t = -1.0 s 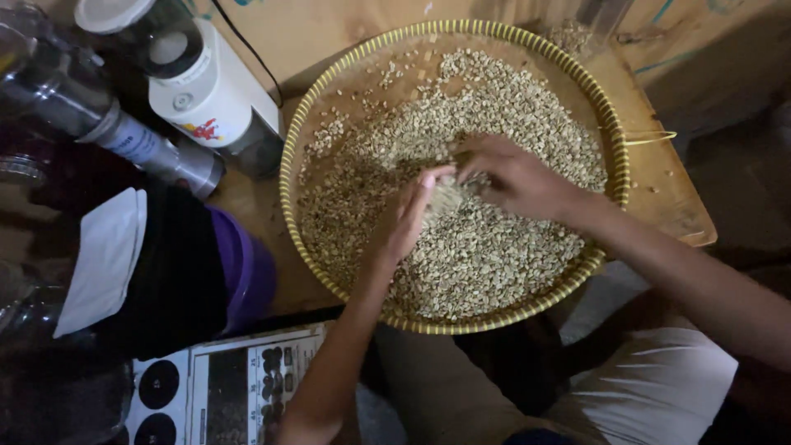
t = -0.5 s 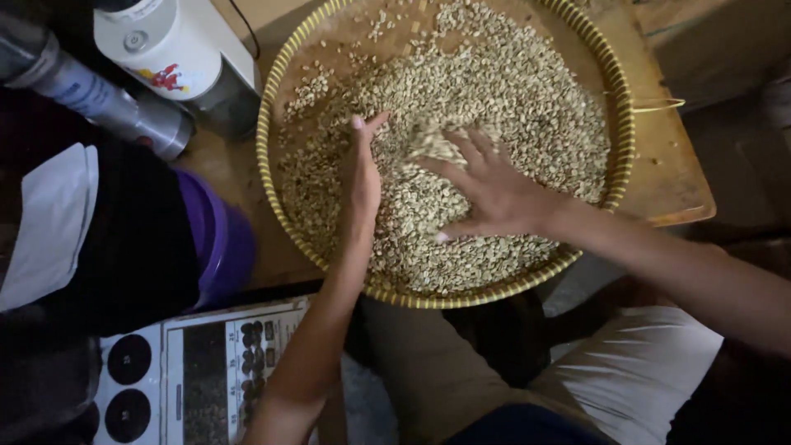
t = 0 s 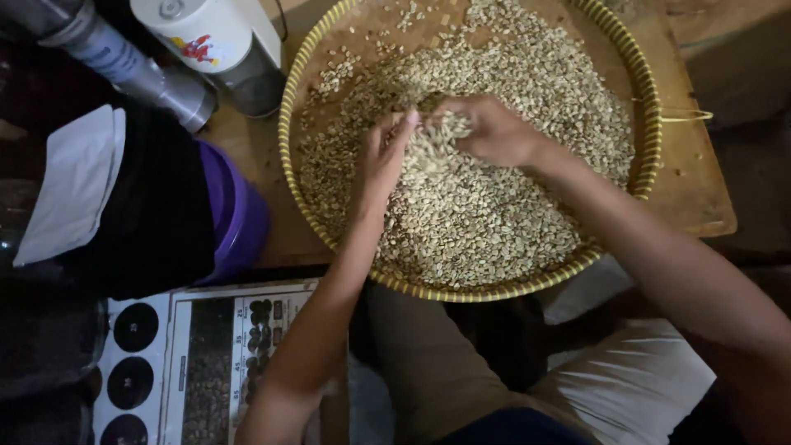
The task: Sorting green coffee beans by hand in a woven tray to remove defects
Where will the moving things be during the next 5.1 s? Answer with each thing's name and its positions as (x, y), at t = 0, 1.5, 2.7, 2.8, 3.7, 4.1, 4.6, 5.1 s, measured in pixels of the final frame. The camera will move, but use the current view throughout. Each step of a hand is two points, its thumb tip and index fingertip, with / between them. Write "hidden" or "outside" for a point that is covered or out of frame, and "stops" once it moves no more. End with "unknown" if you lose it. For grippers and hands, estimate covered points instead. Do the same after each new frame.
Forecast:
left hand: (412, 117)/(417, 117) (440, 134)/(437, 113) (435, 138)/(434, 120) (435, 138)/(436, 121) (443, 136)/(439, 127) (433, 195)/(432, 186) (420, 214)/(416, 210) (428, 189)/(419, 197)
right hand: (460, 144)/(427, 127) (471, 125)/(467, 126) (477, 190)/(470, 172) (475, 190)/(468, 174) (492, 130)/(492, 138) (472, 129)/(471, 133) (436, 109)/(445, 101) (424, 114)/(434, 113)

